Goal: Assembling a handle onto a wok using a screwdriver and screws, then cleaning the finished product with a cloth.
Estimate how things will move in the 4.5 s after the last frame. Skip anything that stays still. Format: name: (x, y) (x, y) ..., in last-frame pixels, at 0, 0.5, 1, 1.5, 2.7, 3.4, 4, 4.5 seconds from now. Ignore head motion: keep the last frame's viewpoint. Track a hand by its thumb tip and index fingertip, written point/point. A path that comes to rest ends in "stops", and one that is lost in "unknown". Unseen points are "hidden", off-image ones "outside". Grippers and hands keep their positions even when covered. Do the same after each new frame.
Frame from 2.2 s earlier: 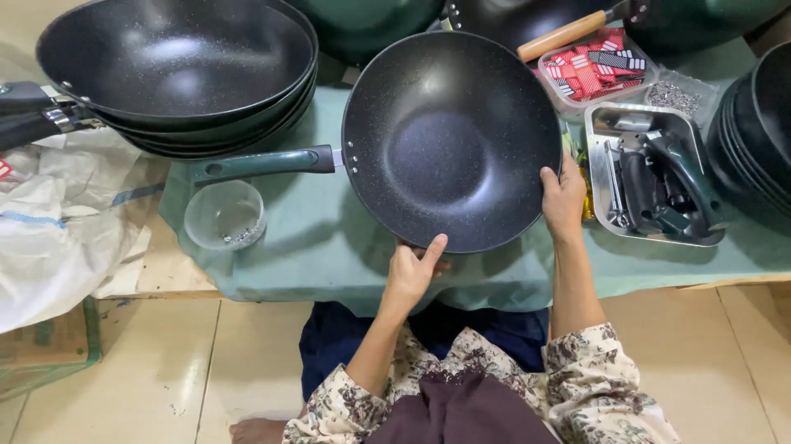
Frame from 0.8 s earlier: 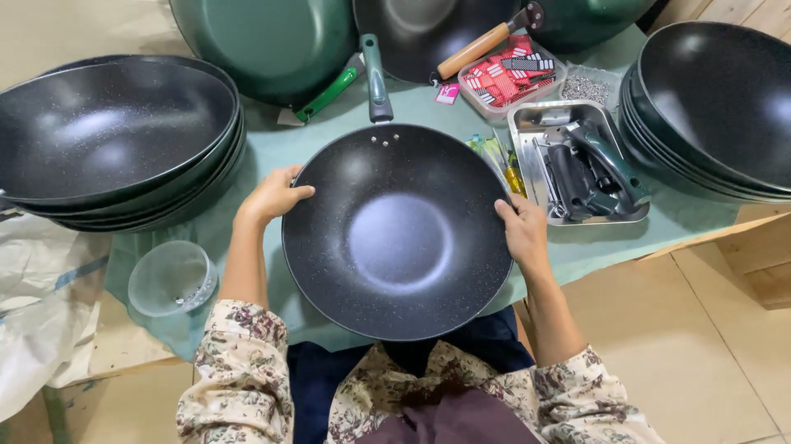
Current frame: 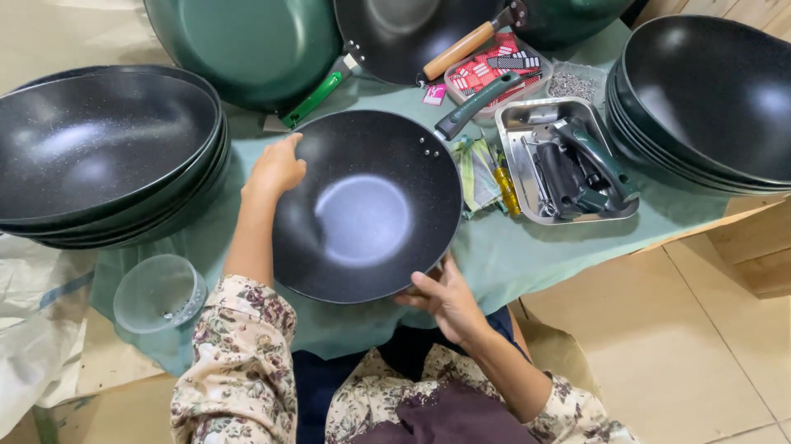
black speckled wok with green handle: (361, 206) (336, 169) stops
left hand: (298, 163)/(297, 137) (317, 168)/(315, 149) (418, 109)/(432, 95) (477, 83)/(492, 80) (473, 94)/(474, 98) (525, 167)/(526, 167) (525, 166)/(528, 169) (539, 147)/(533, 139)
right hand: (414, 272)/(432, 231) (367, 254)/(398, 217) (493, 186)/(480, 176) (532, 78)/(530, 73) (554, 82)/(553, 85) (561, 98)/(560, 101) (568, 57)/(567, 56) (573, 105)/(571, 96)

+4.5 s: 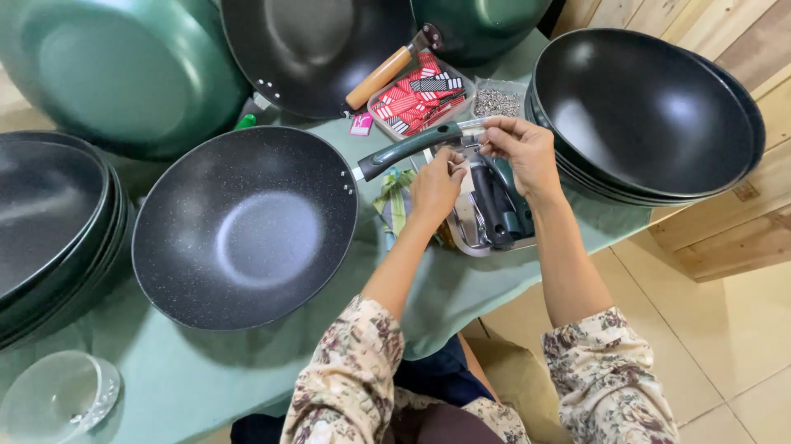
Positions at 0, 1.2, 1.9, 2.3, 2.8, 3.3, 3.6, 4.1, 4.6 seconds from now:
red patterned tag with white back: hidden (301, 386) (313, 345) (319, 334) (339, 331) (334, 330) (365, 361) (368, 367) (349, 360)
small metal ball chain: (473, 133) (333, 331) (358, 320) (351, 323) (351, 321) (351, 319) (359, 326) (355, 328) (352, 333)
left hand: (464, 172)/(457, 165) (287, 369)/(316, 324) (291, 349)/(286, 334) (299, 341)/(282, 328) (354, 350)/(337, 329) (329, 336)/(330, 325) (354, 348)/(346, 319) (366, 343)/(366, 341) (349, 343)/(348, 338)
right hand: (488, 131)/(486, 122) (339, 329)/(337, 320) (362, 323)/(363, 315) (356, 319)/(349, 314) (362, 316)/(363, 320) (368, 323)/(356, 311) (361, 334)/(348, 303) (356, 333)/(344, 302) (358, 332)/(340, 314)

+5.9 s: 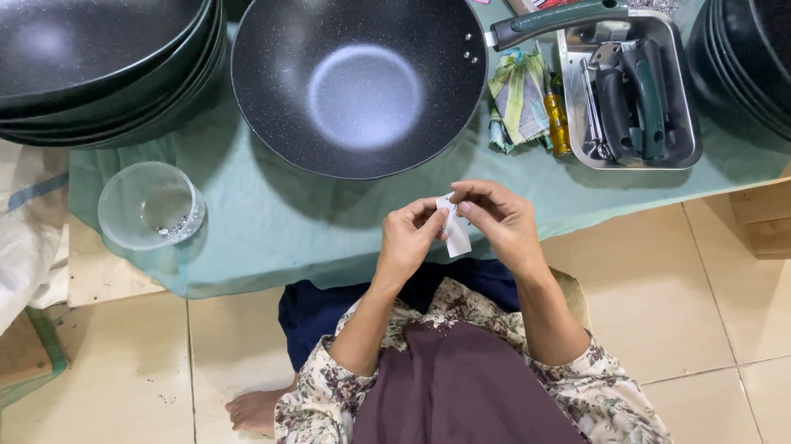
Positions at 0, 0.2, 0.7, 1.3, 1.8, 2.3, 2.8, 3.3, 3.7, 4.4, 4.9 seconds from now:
black speckled wok with green handle: (358, 74) (358, 74) (358, 74) (358, 74) (358, 74) (358, 74) (358, 74) (358, 74) (358, 74) (348, 59) (350, 54)
red patterned tag with white back: (455, 228) (456, 231) (459, 232) (454, 230) (453, 227) (456, 223) (448, 214) (462, 211) (523, 148) hidden hidden
left hand: (444, 212)/(448, 202) (448, 215)/(450, 204) (456, 216)/(453, 209) (451, 214)/(450, 208) (449, 218)/(451, 199) (448, 217)/(453, 205) (447, 217)/(446, 214) (455, 202)/(455, 199) (511, 132)/(506, 130) (474, 136)/(469, 134) (432, 158)/(432, 154)
right hand: (459, 204)/(454, 188) (460, 199)/(454, 182) (460, 202)/(453, 187) (457, 206)/(456, 203) (458, 206)/(459, 203) (462, 207)/(461, 203) (456, 213)/(452, 203) (478, 193)/(471, 193) (541, 109)/(544, 83) (461, 110)/(464, 83) (430, 137)/(429, 124)

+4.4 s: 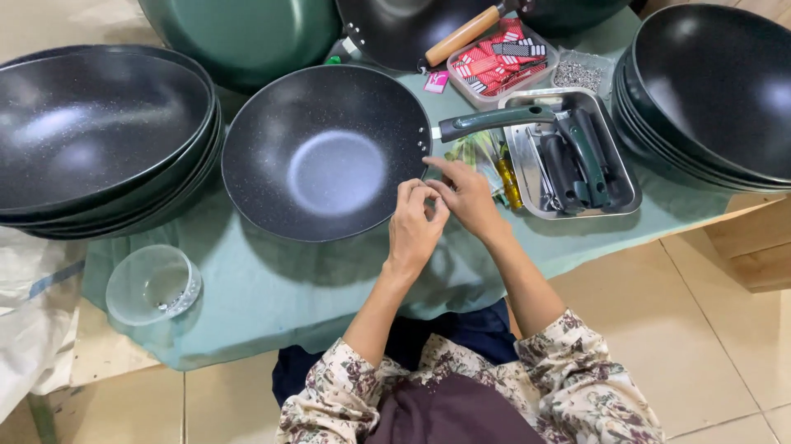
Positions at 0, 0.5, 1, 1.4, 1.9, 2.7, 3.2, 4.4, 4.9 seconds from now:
red patterned tag with white back: hidden hidden (414, 242) (448, 240) (474, 237) (511, 233) hidden hidden (517, 224)
small metal ball chain: hidden hidden (416, 234) (463, 227) (512, 225) (515, 225) (515, 226) hidden hidden
left hand: (438, 203)/(434, 202) (403, 225)/(402, 222) (403, 228)/(406, 227) (448, 217)/(447, 216) (496, 218)/(495, 219) (500, 227)/(501, 225) (502, 225)/(502, 223) (532, 231)/(534, 230) (541, 218)/(540, 215)
right hand: (426, 183)/(425, 162) (401, 207)/(399, 196) (426, 237)/(415, 225) (478, 233)/(480, 216) (527, 221)/(528, 218) (529, 214)/(530, 216) (526, 221)/(533, 212) (532, 239)/(541, 229) (536, 232)/(541, 216)

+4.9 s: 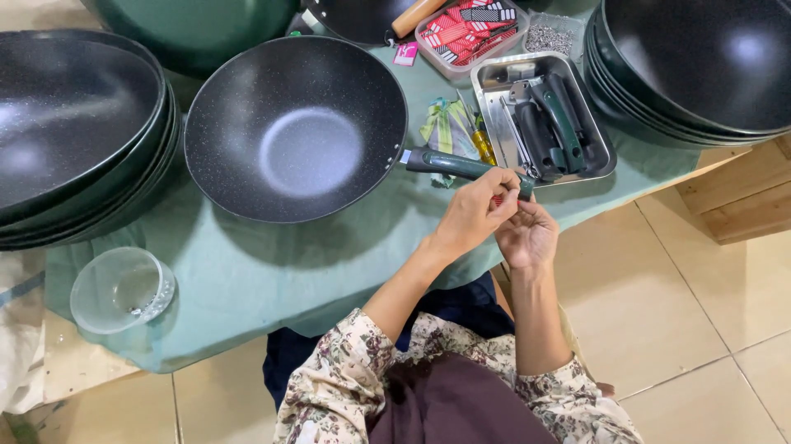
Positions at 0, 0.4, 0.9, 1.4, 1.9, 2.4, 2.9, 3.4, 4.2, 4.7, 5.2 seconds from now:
small metal ball chain: hidden (520, 188) (515, 183) (511, 183) (507, 182) stops
left hand: (522, 193)/(520, 189) (512, 193)/(515, 189) (509, 192)/(511, 188) (498, 183)/(502, 183) (497, 186)/(505, 177) (494, 188)/(478, 160) (493, 187)/(472, 153) (494, 190)/(479, 154) (498, 190)/(494, 154) (497, 187)/(496, 152) (497, 193)/(498, 151)
right hand: (517, 206)/(522, 190) (528, 196)/(535, 187) (520, 184)/(521, 182) (525, 175)/(520, 173) (517, 178)/(507, 177) (503, 180)/(502, 176) (501, 187)/(499, 179) (503, 186)/(504, 180) stops

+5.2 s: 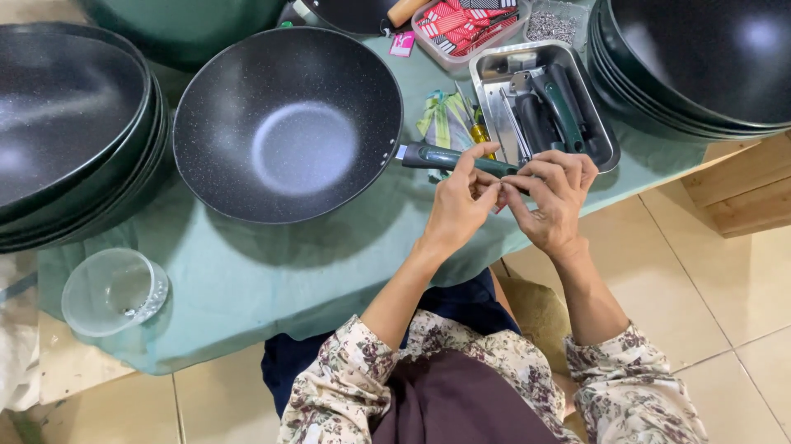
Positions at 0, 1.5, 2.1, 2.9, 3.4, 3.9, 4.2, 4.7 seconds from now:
left hand: (495, 189)/(496, 144) (498, 189)/(493, 146) (498, 191)/(495, 145) (498, 184)/(503, 150) (497, 180)/(504, 153) (490, 179)/(487, 147) (444, 168)/(438, 147) (405, 182)/(409, 172)
right hand: (501, 180)/(506, 179) (507, 181)/(513, 177) (505, 181)/(510, 178) (510, 178)/(512, 176) (507, 176)/(511, 175) (514, 179)/(519, 173) (476, 222)/(475, 216) (431, 148)/(450, 107)

